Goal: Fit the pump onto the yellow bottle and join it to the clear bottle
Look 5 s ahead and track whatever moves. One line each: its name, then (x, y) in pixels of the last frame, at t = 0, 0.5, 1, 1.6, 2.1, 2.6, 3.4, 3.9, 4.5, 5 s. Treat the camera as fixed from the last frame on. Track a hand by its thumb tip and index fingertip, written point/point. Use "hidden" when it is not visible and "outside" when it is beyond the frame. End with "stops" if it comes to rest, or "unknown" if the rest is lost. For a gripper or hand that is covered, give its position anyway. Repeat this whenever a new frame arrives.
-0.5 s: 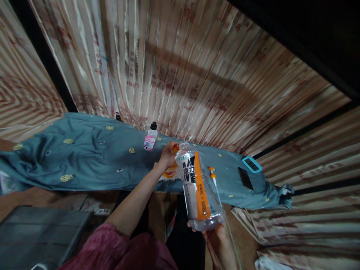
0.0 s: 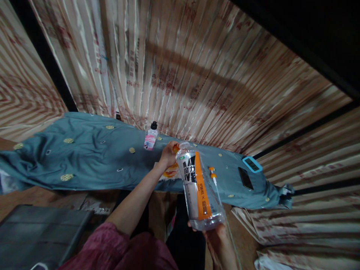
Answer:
left hand: (179, 152)/(178, 149) (179, 152)/(178, 149) (180, 152)/(178, 149) (181, 151)/(178, 149) (179, 152)/(178, 149) (179, 152)/(178, 149) (180, 151)/(178, 147) (183, 152)/(179, 151) (185, 155)/(178, 150) (185, 156)/(179, 150)

